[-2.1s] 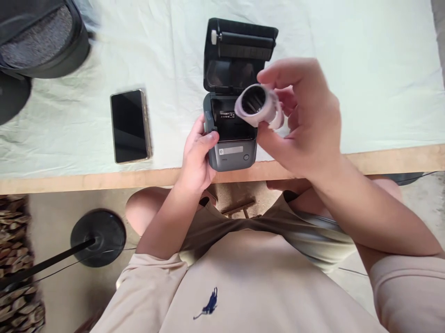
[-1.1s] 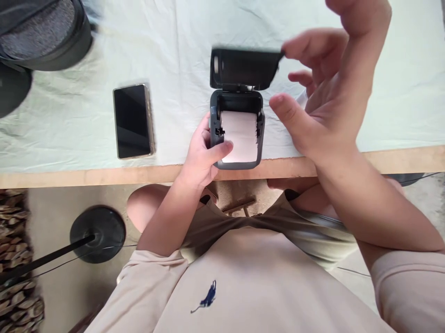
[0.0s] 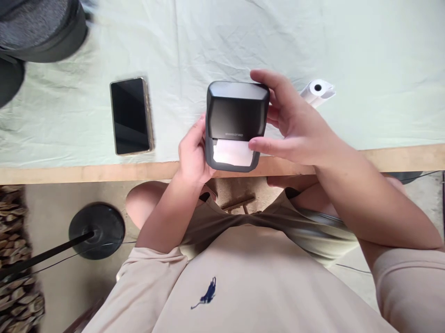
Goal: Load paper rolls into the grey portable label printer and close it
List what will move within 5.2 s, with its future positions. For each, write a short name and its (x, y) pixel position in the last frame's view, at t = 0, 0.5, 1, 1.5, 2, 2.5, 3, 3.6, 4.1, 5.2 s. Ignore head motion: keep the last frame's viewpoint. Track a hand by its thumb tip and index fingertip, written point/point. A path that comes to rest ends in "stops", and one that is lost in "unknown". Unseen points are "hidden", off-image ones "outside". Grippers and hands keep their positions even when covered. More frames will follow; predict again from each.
grey portable label printer: (236, 126) (242, 120) (250, 123) (229, 113) (228, 110) (239, 110) (236, 113) (238, 115) (236, 125) (237, 123)
thin paper roll with wide black core: (233, 152) (243, 124) (252, 129) (277, 100) (272, 114) stops
white paper roll with narrow core: (316, 93) (316, 93) (316, 93) (316, 93) (308, 95) (314, 67) (245, 103) (238, 128) (237, 149) (237, 145)
left hand: (200, 101)/(217, 122) (216, 110)/(233, 114) (234, 119)/(239, 111) (199, 103)/(221, 109) (199, 101)/(220, 103) (223, 106)/(229, 107) (224, 108)/(229, 103) (240, 134)/(229, 114) (230, 125)/(227, 107) (214, 101)/(219, 106)
right hand: (244, 143)/(241, 77) (286, 79)/(291, 89) (261, 131)/(247, 110) (263, 122)/(262, 104) (285, 107)/(303, 73) (281, 108)/(343, 18) (260, 115)/(246, 107) (272, 99)/(277, 38) (249, 125)/(239, 92) (256, 137)/(238, 104)

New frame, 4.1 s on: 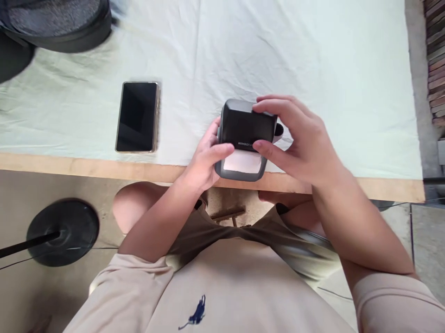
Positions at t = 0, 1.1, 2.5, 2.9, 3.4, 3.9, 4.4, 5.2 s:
grey portable label printer: (245, 140) (244, 137) hidden (243, 127) (243, 127) (243, 128) stops
thin paper roll with wide black core: (278, 131) (278, 131) (278, 131) (278, 131) (275, 136) (299, 118) (300, 112) (244, 140)
white paper roll with narrow core: (243, 162) (242, 159) (388, 79) (310, 115) (314, 115) stops
left hand: (240, 139)/(237, 122) (226, 116)/(229, 120) unknown
right hand: (256, 142)/(252, 112) (260, 153)/(249, 122) (372, 88)/(368, 60) (297, 128)/(307, 109) (259, 146)/(260, 124) (288, 125)/(303, 99) (275, 131)/(307, 77) (260, 147)/(251, 148)

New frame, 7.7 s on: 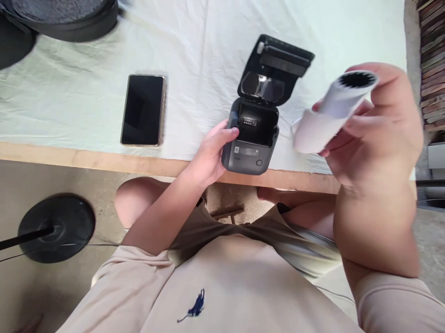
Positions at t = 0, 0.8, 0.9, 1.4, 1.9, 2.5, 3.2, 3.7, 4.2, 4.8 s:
grey portable label printer: (252, 128) (245, 122) (246, 122) (246, 123) (251, 125) (248, 126) (252, 136) (249, 138) (250, 137) (253, 137)
thin paper roll with wide black core: (334, 109) (283, 134) stops
white paper roll with narrow core: (319, 113) (319, 113) (319, 113) (324, 108) (301, 112) (250, 135) (251, 158) (249, 160) (248, 158) (253, 156)
left hand: (241, 125)/(243, 128) (226, 118)/(237, 124) (227, 118)/(238, 125) (228, 120)/(237, 127) (240, 126)/(244, 123) (245, 127)/(243, 126) (248, 134)/(246, 122) (235, 116)/(247, 126) (227, 115)/(239, 118) (240, 118)/(249, 123)
right hand: (320, 122)/(332, 89) (287, 139)/(294, 121) (305, 122)/(324, 103) (308, 114)/(328, 90) (279, 132)/(280, 88) (255, 149)/(251, 153) (268, 140)/(264, 114) (266, 143)/(257, 123) (258, 147)/(264, 119) (271, 141)/(282, 135)

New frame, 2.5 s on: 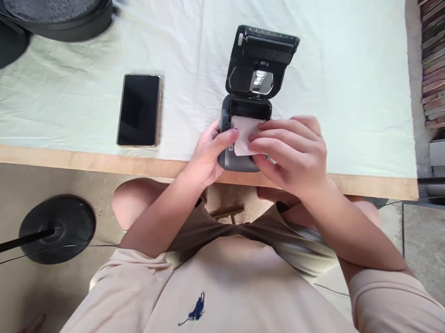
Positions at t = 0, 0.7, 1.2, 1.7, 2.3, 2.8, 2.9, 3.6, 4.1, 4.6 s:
grey portable label printer: (246, 125) (250, 135) (247, 137) (248, 136) (252, 136) (252, 131) (253, 132) (248, 125) stops
thin paper roll with wide black core: (282, 132) (282, 132) (282, 132) (282, 132) (282, 132) (282, 132) (282, 132) (282, 132) (282, 132) (296, 145)
white paper roll with narrow core: (247, 134) (248, 158) (247, 160) (246, 158) (250, 156) (256, 132) (260, 135) (363, 92) (322, 116) (332, 112)
left hand: (243, 126)/(241, 125) (246, 133)/(244, 120) (232, 115)/(245, 125) (225, 114)/(237, 117) (237, 117)/(247, 122) (239, 118)/(248, 124) (244, 121)/(250, 125) (232, 115)/(241, 122) stops
right hand: (253, 149)/(249, 152) (267, 139)/(262, 113) (264, 142)/(255, 122) (257, 146)/(263, 117) (270, 140)/(281, 134) (282, 127)/(276, 128) (273, 134)/(266, 129) (350, 103)/(356, 83) (320, 126)/(332, 99) (297, 151)/(285, 127)

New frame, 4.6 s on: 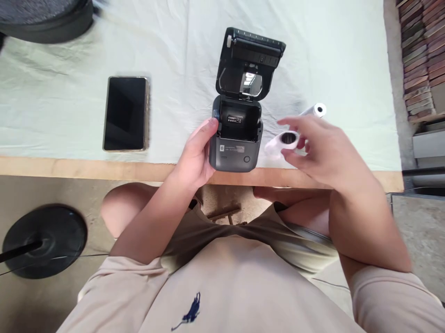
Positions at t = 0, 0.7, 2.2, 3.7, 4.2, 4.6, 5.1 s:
grey portable label printer: (237, 125) (236, 132) (237, 126) (238, 138) (236, 133) (235, 131) (233, 130)
thin paper roll with wide black core: (282, 143) (245, 127) (228, 137) (234, 159) (233, 133) (241, 135) (289, 121)
left hand: (218, 113)/(230, 123) (230, 118)/(233, 123) (241, 139)/(229, 125) (220, 120)/(225, 128) (220, 113)/(226, 128) (237, 127)/(233, 127) (233, 124)/(233, 128)
right hand: (287, 150)/(274, 126) (252, 127)/(257, 125) (249, 146)/(250, 150) (249, 149)/(252, 101) (276, 105)/(279, 101) (249, 135)/(244, 120) (290, 124)/(290, 109)

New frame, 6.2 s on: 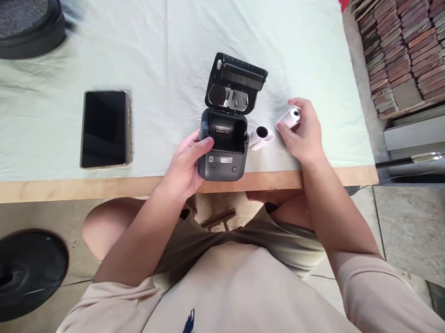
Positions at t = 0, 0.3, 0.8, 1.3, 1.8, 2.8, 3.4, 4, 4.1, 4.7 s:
grey portable label printer: (225, 137) (224, 137) (224, 140) (221, 137) (225, 142) (217, 148) (214, 140) (223, 144) (223, 141) (223, 137)
white paper roll with narrow core: (289, 118) (291, 115) (241, 132) (221, 144) (224, 151) (206, 173) (198, 144) (229, 151) (265, 120) (284, 119)
left hand: (217, 133)/(219, 136) (217, 134)/(220, 137) (221, 137)/(220, 137) (210, 132)/(216, 137) (227, 159)/(216, 140) (198, 126)/(204, 139) (197, 129)/(210, 138) (217, 142)/(219, 136) (212, 137)/(216, 136) (209, 132)/(214, 140)
right hand: (275, 127)/(286, 103) (289, 116)/(287, 103) (249, 140)/(240, 108) (231, 149)/(225, 156) (265, 120)/(274, 78) (234, 152)/(223, 125) (245, 129)/(242, 128) (249, 153)/(238, 125) (276, 133)/(273, 102) (277, 127)/(282, 109)

